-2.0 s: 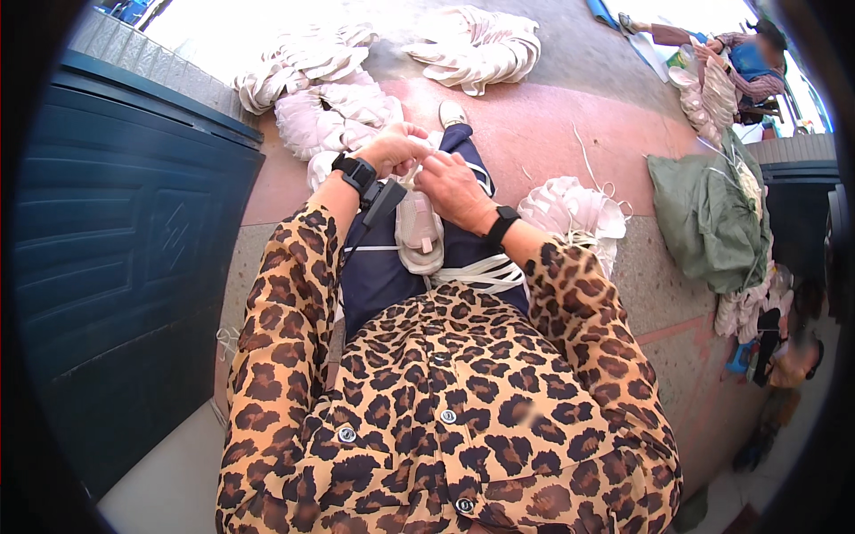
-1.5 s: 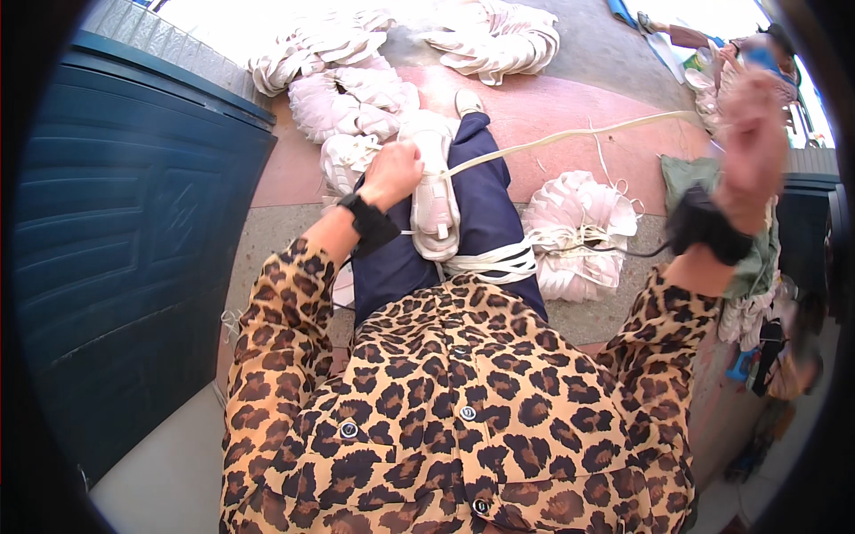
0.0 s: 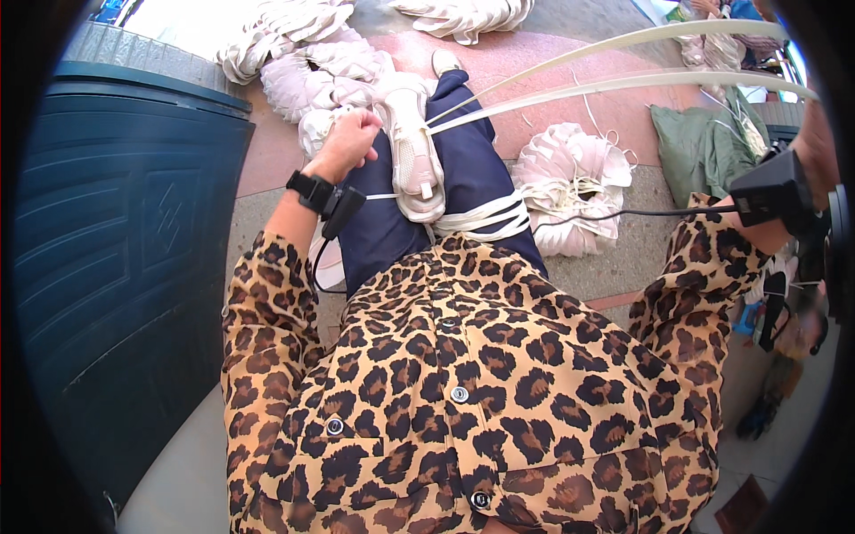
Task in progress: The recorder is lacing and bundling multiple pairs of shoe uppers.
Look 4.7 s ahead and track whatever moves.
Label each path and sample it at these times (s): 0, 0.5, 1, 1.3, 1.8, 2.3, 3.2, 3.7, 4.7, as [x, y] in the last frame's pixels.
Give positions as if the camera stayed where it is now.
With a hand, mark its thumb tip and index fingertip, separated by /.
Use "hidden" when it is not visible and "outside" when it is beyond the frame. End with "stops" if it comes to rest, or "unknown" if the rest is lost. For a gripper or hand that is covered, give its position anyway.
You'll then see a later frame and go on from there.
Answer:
flat white shoelace: [521, 96] [427, 119] [413, 136] [414, 137] [412, 138] [413, 137] [415, 138] [427, 130] [425, 135]
left hand: [377, 126]/[379, 118] [218, 98]/[225, 94] [324, 137]/[335, 141] [386, 159]/[391, 161] [385, 153]/[384, 157] [401, 152]/[387, 156] [397, 120]/[395, 120] [396, 155]/[394, 156] [418, 147]/[416, 135]

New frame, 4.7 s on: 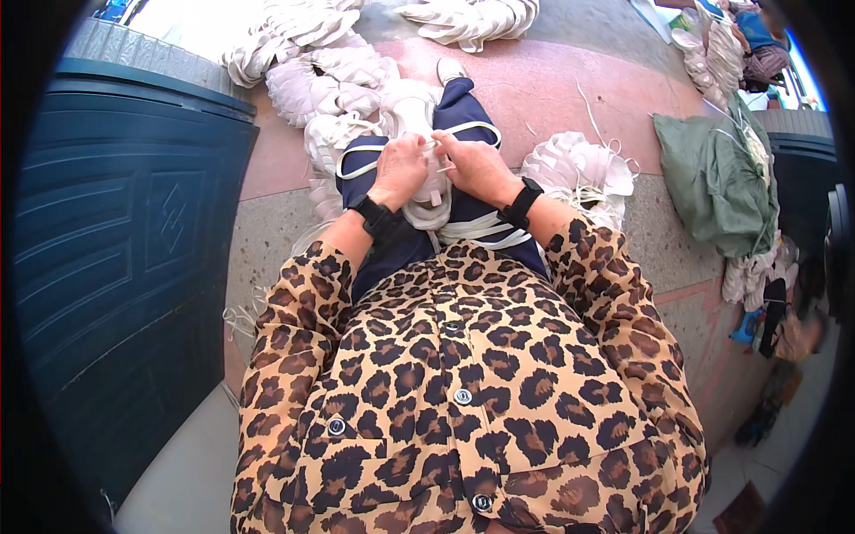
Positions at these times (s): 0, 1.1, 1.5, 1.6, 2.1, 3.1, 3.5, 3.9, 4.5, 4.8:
flat white shoelace: [429, 143] [417, 140] [418, 142] [418, 143] [414, 149] [428, 154] [437, 156] stops
left hand: [422, 154]/[420, 142] [402, 70]/[414, 77] [377, 109]/[383, 92] [377, 138]/[385, 116] [405, 159]/[397, 131] [368, 142]/[366, 148] [399, 153]/[395, 157] [408, 157]/[405, 154] stops
right hand: [451, 164]/[440, 137] [437, 153]/[437, 153] [430, 155]/[427, 155] [430, 154]/[426, 154] [421, 153]/[422, 154] [571, 120]/[554, 111] [688, 147]/[682, 149] [649, 126]/[635, 135] [626, 120]/[595, 112] [674, 137]/[656, 119]

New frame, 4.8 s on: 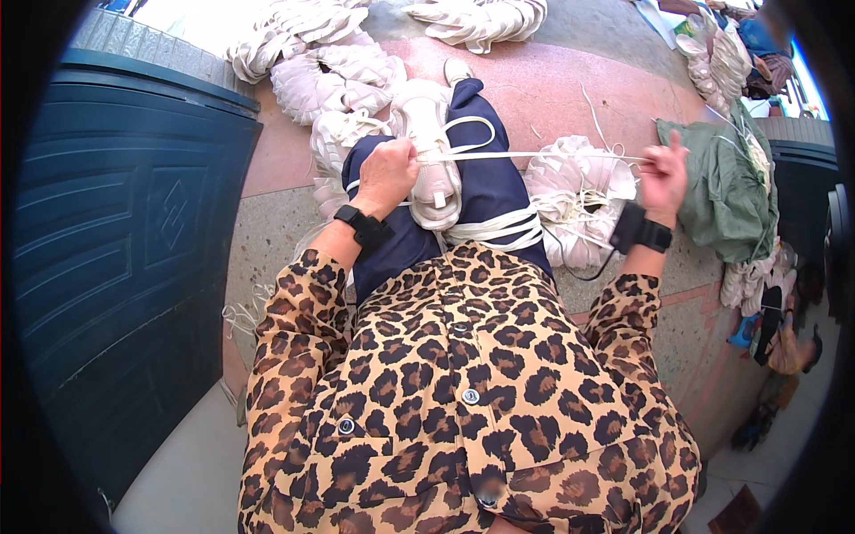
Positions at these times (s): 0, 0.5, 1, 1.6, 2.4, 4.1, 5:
flat white shoelace: [452, 156] [439, 157] [434, 146] [437, 151] [407, 159] [432, 158] [447, 152]
left hand: [411, 158]/[410, 153] [398, 185]/[393, 170] [414, 189]/[423, 182] [416, 186]/[420, 186] [180, 188]/[193, 185] [417, 170]/[405, 172] [434, 156]/[426, 149]
right hand: [680, 145]/[663, 127] [516, 119]/[508, 101] [454, 135]/[453, 134] [463, 143]/[468, 146] [463, 116]/[467, 137] [470, 167]/[469, 167] [469, 163]/[468, 160]

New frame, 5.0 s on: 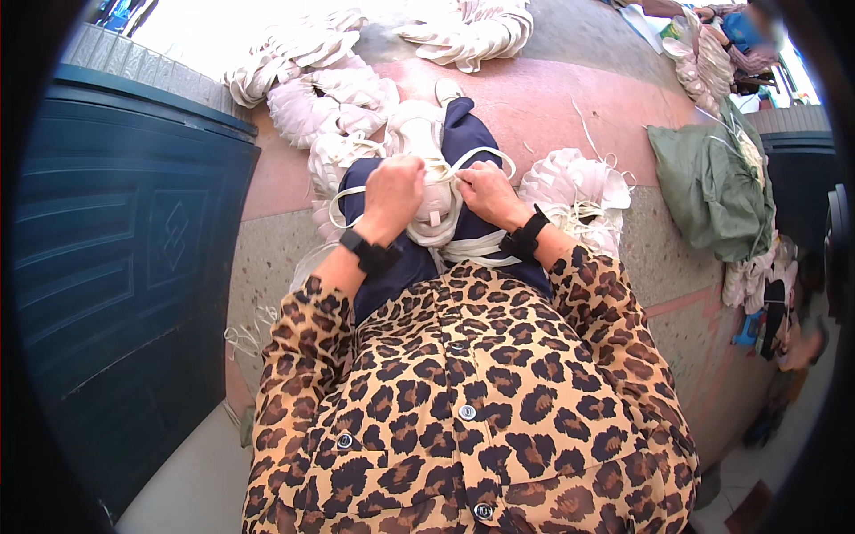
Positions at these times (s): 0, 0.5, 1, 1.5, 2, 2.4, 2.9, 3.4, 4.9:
flat white shoelace: [438, 174] [434, 154] [517, 143] [425, 178] [410, 176] [415, 177] [410, 164] [426, 163] [418, 177]
left hand: [425, 178]/[418, 171] [432, 140]/[428, 136] [454, 151]/[447, 136] [392, 184]/[397, 170] [384, 181]/[382, 176] [362, 174]/[363, 169] [427, 201]/[429, 191] [362, 154]/[375, 153] [389, 198]/[389, 201]
right hand: [460, 183]/[459, 180] [454, 187]/[452, 184] [619, 70]/[623, 60] [429, 195]/[432, 209] [415, 193]/[418, 191] [454, 192]/[452, 199] [432, 157]/[412, 167] [572, 37]/[545, 51] [458, 185]/[465, 186]

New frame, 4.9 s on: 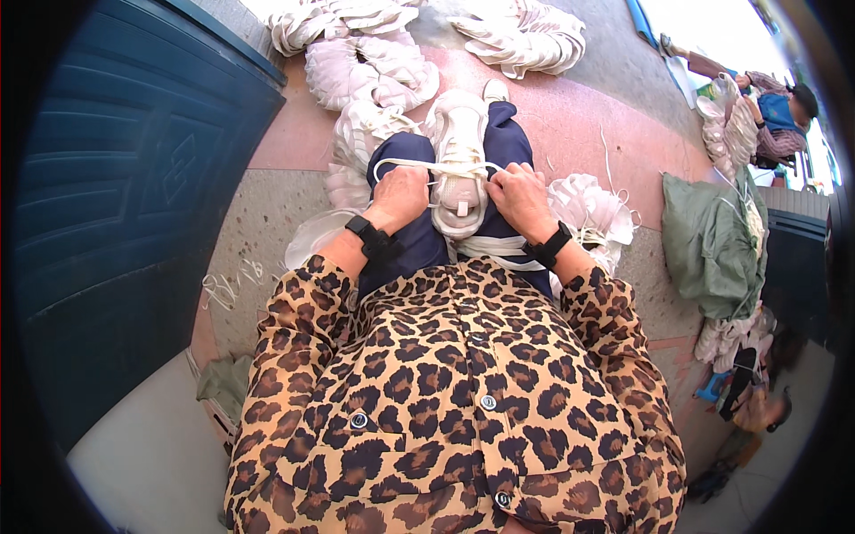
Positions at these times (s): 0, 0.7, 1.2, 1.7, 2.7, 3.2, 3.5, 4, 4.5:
flat white shoelace: [454, 167] [455, 168] [457, 170] [477, 156] [469, 167] stops
white and pink shoe upper: [315, 238] [315, 238] [315, 238] [315, 238] [327, 243] [298, 203] [342, 174] [298, 210] [310, 187]
white and pink shoe upper: hidden hidden hidden hidden hidden hidden [347, 241] [324, 242] [298, 216]
flat white shoelace: hidden hidden hidden hidden [509, 245] [514, 244] [510, 242] [575, 223] [496, 224]
left hand: [422, 180]/[420, 183] [441, 183]/[435, 186] [435, 193]/[437, 189] [480, 141]/[474, 142] [304, 262]/[292, 267] [239, 195]/[236, 206] [276, 143]/[274, 138] [263, 129]/[278, 118] [316, 110]/[334, 104]
right hand: [492, 184]/[498, 187] [485, 190]/[497, 193] [488, 190]/[490, 192] [485, 135]/[484, 137] [532, 270]/[533, 266] [536, 240]/[534, 231] [535, 232]/[534, 230] [592, 175]/[584, 128] [372, 194]/[371, 181]

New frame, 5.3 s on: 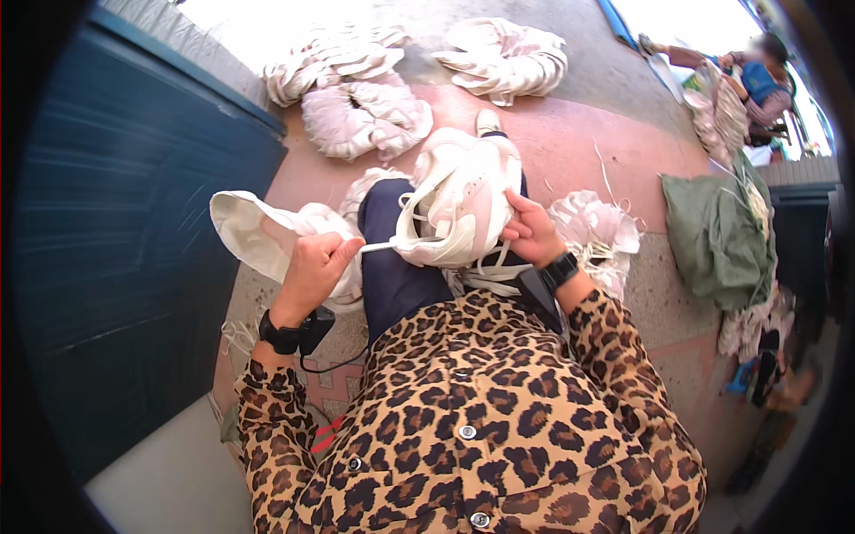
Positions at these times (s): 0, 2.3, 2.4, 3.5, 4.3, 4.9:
white and pink shoe upper: [261, 234] [358, 232] stops
flat white shoelace: hidden hidden hidden [512, 274] [514, 235] [489, 229]
left hand: [358, 245]/[349, 253] [453, 272]/[469, 237] [452, 263]/[456, 228] [457, 246]/[459, 238] [459, 242]/[454, 249] [445, 194]/[437, 185]
right hand: [507, 189]/[495, 196] [470, 213]/[483, 207] [470, 213]/[482, 207] [517, 165]/[510, 151] [468, 247]/[465, 249] [480, 185]/[470, 186]

